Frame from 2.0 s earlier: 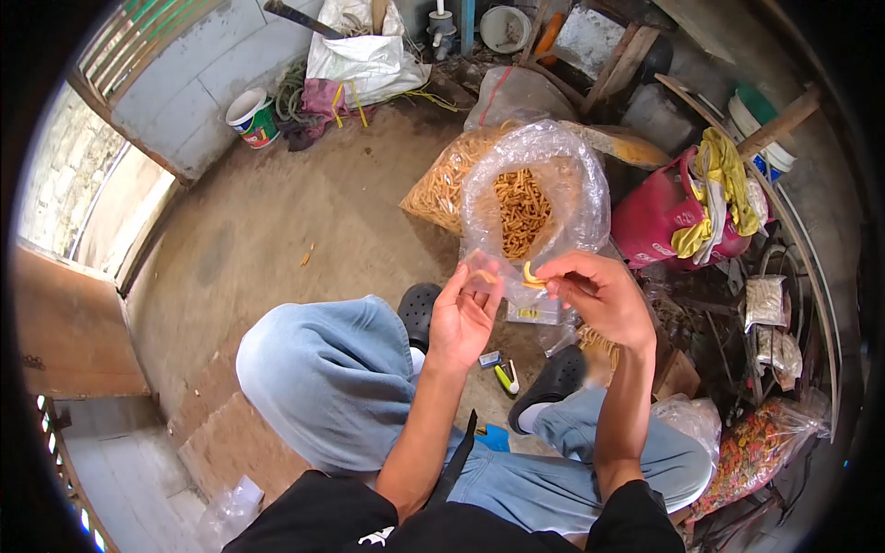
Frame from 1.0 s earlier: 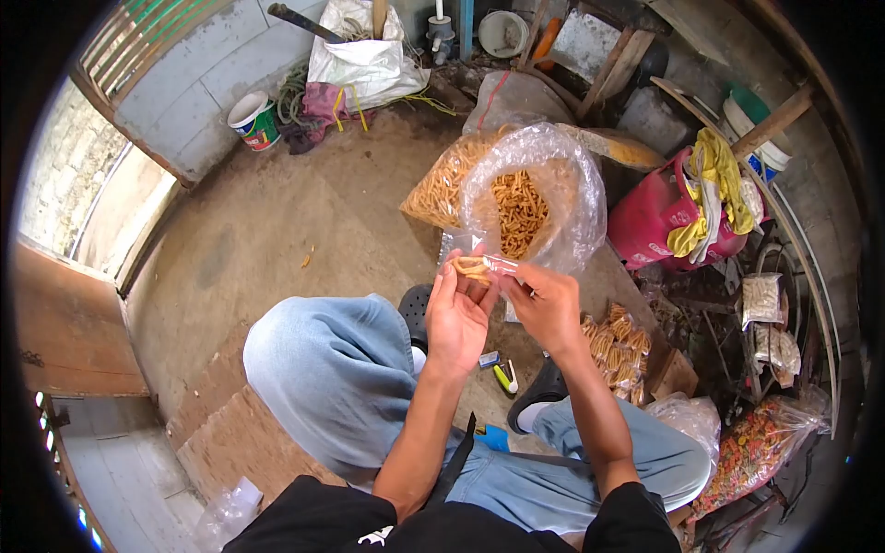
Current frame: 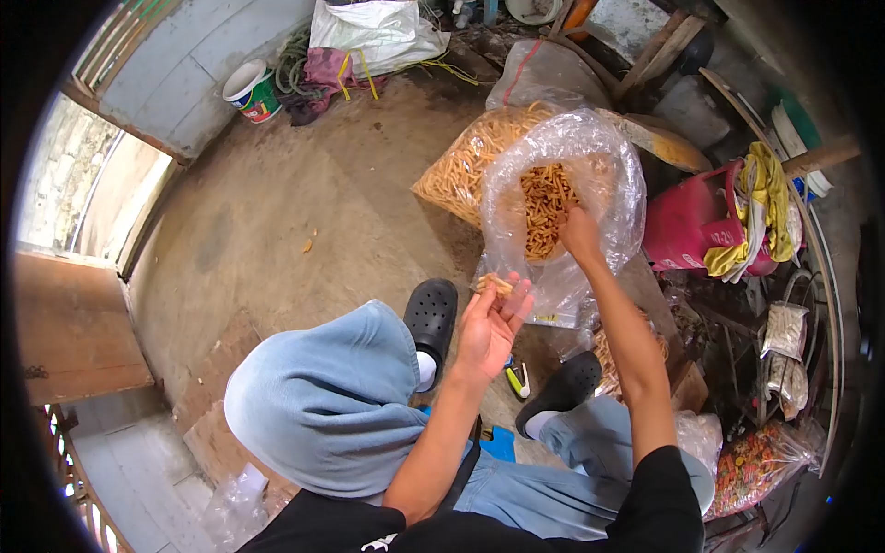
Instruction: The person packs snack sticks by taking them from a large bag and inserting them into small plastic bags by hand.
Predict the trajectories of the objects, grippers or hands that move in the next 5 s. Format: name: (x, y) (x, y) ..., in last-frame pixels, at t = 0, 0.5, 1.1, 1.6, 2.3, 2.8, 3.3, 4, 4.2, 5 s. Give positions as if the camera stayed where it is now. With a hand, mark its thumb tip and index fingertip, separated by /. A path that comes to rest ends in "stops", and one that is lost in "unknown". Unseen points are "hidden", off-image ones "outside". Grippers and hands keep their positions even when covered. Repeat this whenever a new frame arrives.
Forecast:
small clear plastic bag: (495, 285) (499, 278) (487, 285) (498, 306) (522, 314) (509, 321) (504, 317) (519, 322) (512, 316) (510, 313)
curved snack sticks: (495, 285) (499, 278) (485, 285) (493, 304) hidden hidden hidden hidden hidden hidden
pair of snack sticks: hidden hidden (568, 218) (568, 325) (538, 308) (528, 320) (518, 336) (521, 317) (511, 310) hidden
left hand: (487, 285)/(499, 277) (494, 279)/(504, 271) (479, 286)/(490, 276) (488, 304)/(501, 292) (526, 327)/(529, 305) (499, 314)/(519, 304) (500, 311)/(498, 292) (496, 309)/(508, 294) (498, 311)/(506, 291) (494, 298)/(515, 289)
right hand: (564, 209)/(564, 204) (554, 192)/(563, 189) (587, 227)/(591, 220) (593, 336)/(589, 322) (558, 324)/(565, 310) (543, 339)/(548, 322) (534, 358)/(533, 337) (547, 338)/(556, 326) (539, 338)/(545, 322) (527, 337)/(530, 324)

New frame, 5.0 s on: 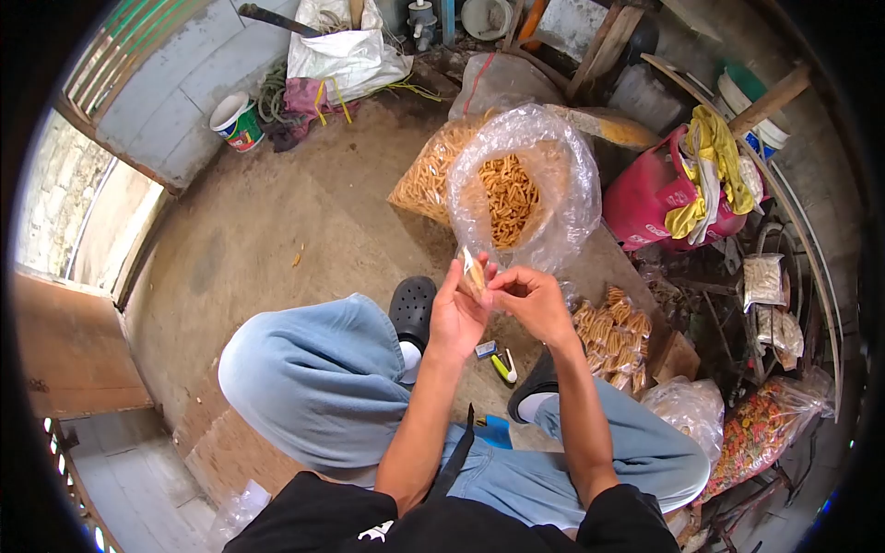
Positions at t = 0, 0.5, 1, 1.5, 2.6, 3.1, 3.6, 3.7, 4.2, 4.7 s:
small clear plastic bag: (474, 275) (474, 283) (477, 276) (466, 267) (485, 271) (463, 268) (467, 261) (466, 262) (472, 266) (499, 270)
snack stick: hidden hidden hidden (540, 229) (482, 260) (465, 256) (470, 249) (470, 249) (473, 254) hidden
snack stick: hidden hidden hidden hidden hidden hidden hidden hidden (550, 261) (498, 268)
left hand: (458, 264)/(477, 256) (456, 267)/(472, 266) (462, 264)/(465, 259) (449, 262)/(460, 258) (480, 275)/(486, 260) (461, 267)/(471, 257) (445, 255)/(469, 248) (441, 255)/(468, 247) (446, 264)/(468, 254) (468, 268)/(483, 254)
right hand: (491, 293)/(493, 282) (531, 225)/(529, 217) (535, 206)/(537, 207) (562, 231)/(559, 228) (506, 282)/(507, 265) (535, 223)/(532, 223) (526, 203)/(527, 201) (525, 205)/(525, 203) (568, 254)/(569, 245) (520, 270)/(526, 259)

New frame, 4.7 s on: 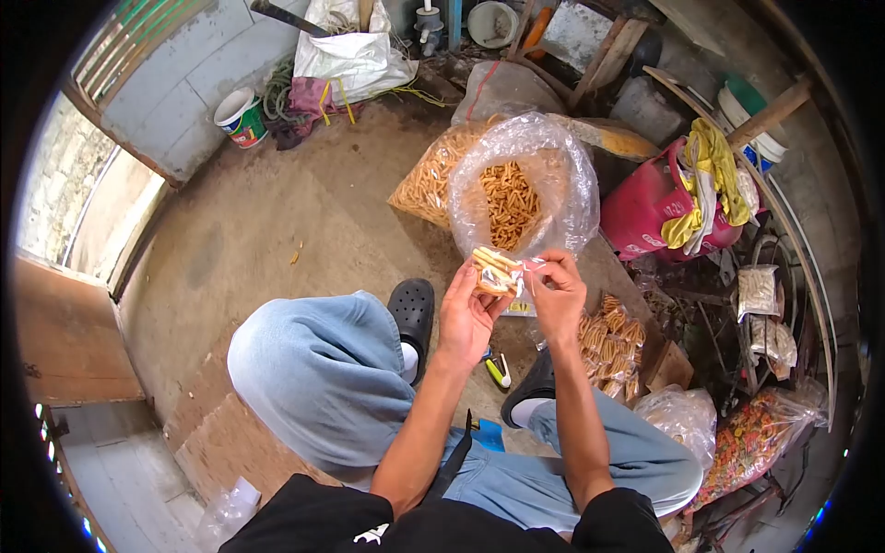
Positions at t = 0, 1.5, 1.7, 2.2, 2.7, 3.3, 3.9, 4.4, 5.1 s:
small clear plastic bag: (499, 272) (471, 262) (469, 264) (472, 264) (490, 268) (473, 270) stops
snack stick: hidden hidden hidden (531, 262) (494, 255) hidden hidden hidden hidden
left hand: (468, 270)/(483, 256) (449, 256)/(467, 248) (443, 258)/(467, 248) (446, 266)/(467, 252) (468, 270)/(484, 259) (461, 268)/(469, 262) (464, 263)/(478, 259) (466, 262)/(482, 257) (448, 259)/(477, 251)
right hand: (520, 274)/(526, 262) (525, 214)/(526, 215) (527, 219)/(526, 214) (543, 263)/(546, 251) (514, 267)/(517, 250) (506, 270)/(490, 261) (516, 212)/(519, 208) (526, 204)/(527, 196) (543, 219)/(545, 216)

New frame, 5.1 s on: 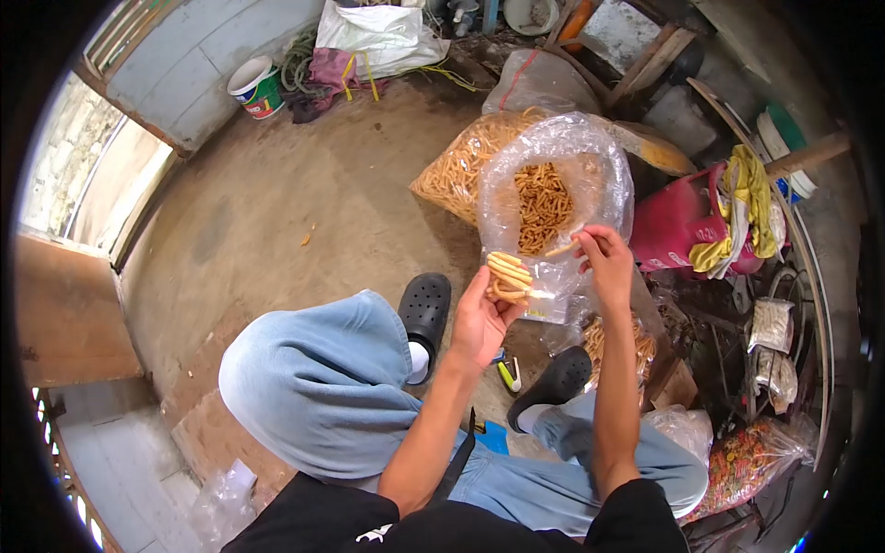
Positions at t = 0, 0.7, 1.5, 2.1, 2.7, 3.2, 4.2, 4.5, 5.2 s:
small clear plastic bag: (509, 278) (532, 290) (530, 290) (522, 293) (521, 312) (504, 314) (505, 317) (522, 324) (519, 314)
snack stick: (561, 249) (548, 303) (534, 301) (524, 301) hidden hidden hidden hidden hidden
snack stick: hidden hidden hidden hidden hidden hidden (581, 303) (542, 336) hidden
left hand: (480, 269)/(511, 262) (496, 284)/(525, 272) (493, 285)/(523, 273) (498, 286)/(508, 269) (500, 281)/(516, 293) (484, 272)/(495, 292) (479, 276)/(493, 299) (482, 281)/(511, 304) (483, 281)/(502, 287)
right hand: (583, 234)/(584, 230) (583, 306)/(585, 292) (573, 306)/(574, 294) (566, 303)/(562, 294) (549, 324)/(551, 316) (564, 219)/(563, 215) (613, 309)/(609, 304) (575, 345)/(575, 334) (551, 337)/(553, 310)

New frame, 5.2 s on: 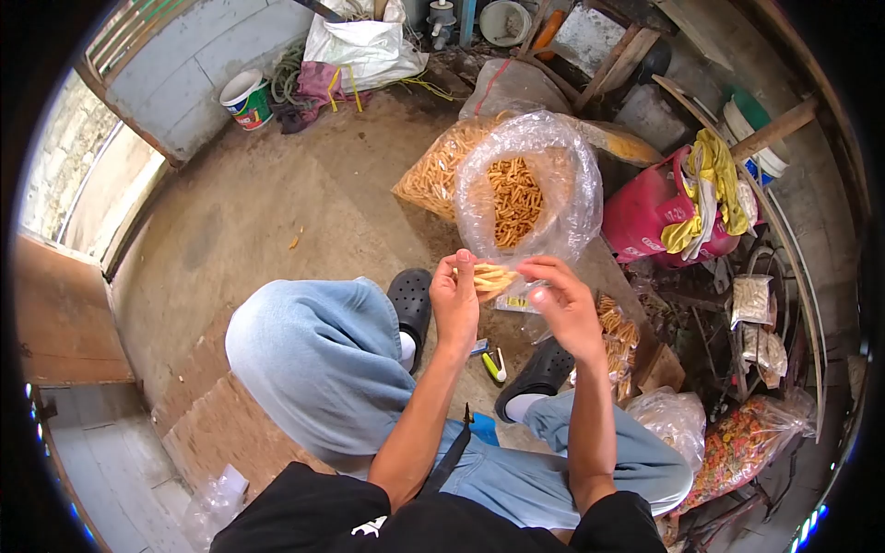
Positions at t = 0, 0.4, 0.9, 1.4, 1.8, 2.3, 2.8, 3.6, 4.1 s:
small clear plastic bag: (494, 279) (508, 268) (526, 308) (518, 307) (508, 292) (513, 294) (505, 287) (491, 288) (502, 294)
left hand: (459, 251)/(477, 260) (480, 255)/(494, 252) (530, 294)/(535, 281) (515, 274)/(520, 269) (502, 263)/(509, 257) (525, 312)/(523, 298) (523, 291)/(525, 282) (515, 301)/(508, 281) (519, 313)/(516, 283)
right hand: (524, 295)/(524, 271) (529, 274)/(532, 255) (537, 288)/(536, 272) (526, 285)/(533, 262) (524, 282)/(528, 279) (546, 247)/(537, 252) (507, 233)/(512, 232) (517, 236)/(518, 231) (568, 217)/(563, 214)

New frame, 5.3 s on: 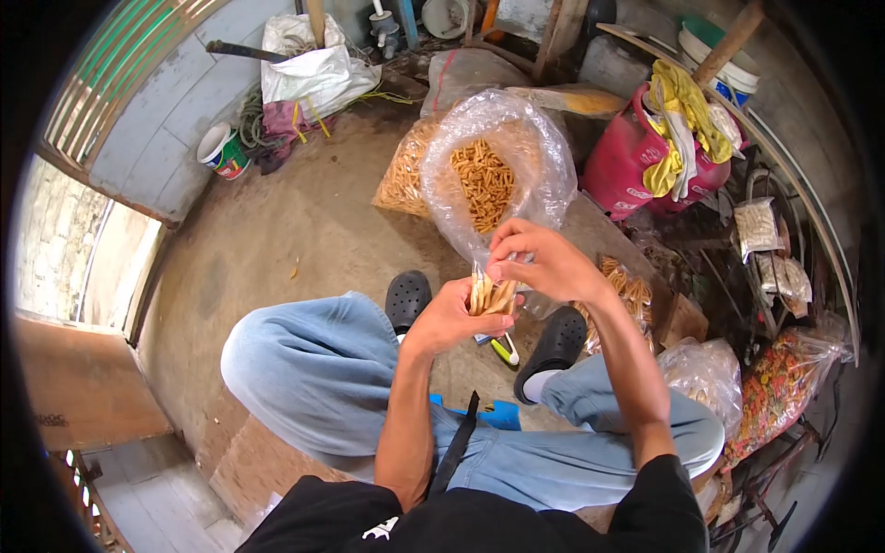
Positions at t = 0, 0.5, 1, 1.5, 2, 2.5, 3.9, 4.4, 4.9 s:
small clear plastic bag: (491, 292) (499, 292) (510, 221) (512, 185) (538, 205) (533, 171) (531, 196) (540, 206) (517, 188)
left hand: (512, 321)/(514, 291) (528, 325)/(528, 287) (538, 244)/(533, 204) (526, 194)/(532, 182) (534, 173)/(546, 188) (524, 122)/(533, 143) (523, 156)/(528, 155) (529, 160)/(532, 162) (518, 150)/(520, 154)
right hand: (498, 272)/(498, 266) (502, 269)/(510, 273) (543, 222)/(536, 204) (549, 195)/(544, 176) (569, 181)/(569, 173) (569, 129)/(563, 119) (546, 166)/(538, 157) (552, 170)/(541, 162) (547, 183)/(540, 147)

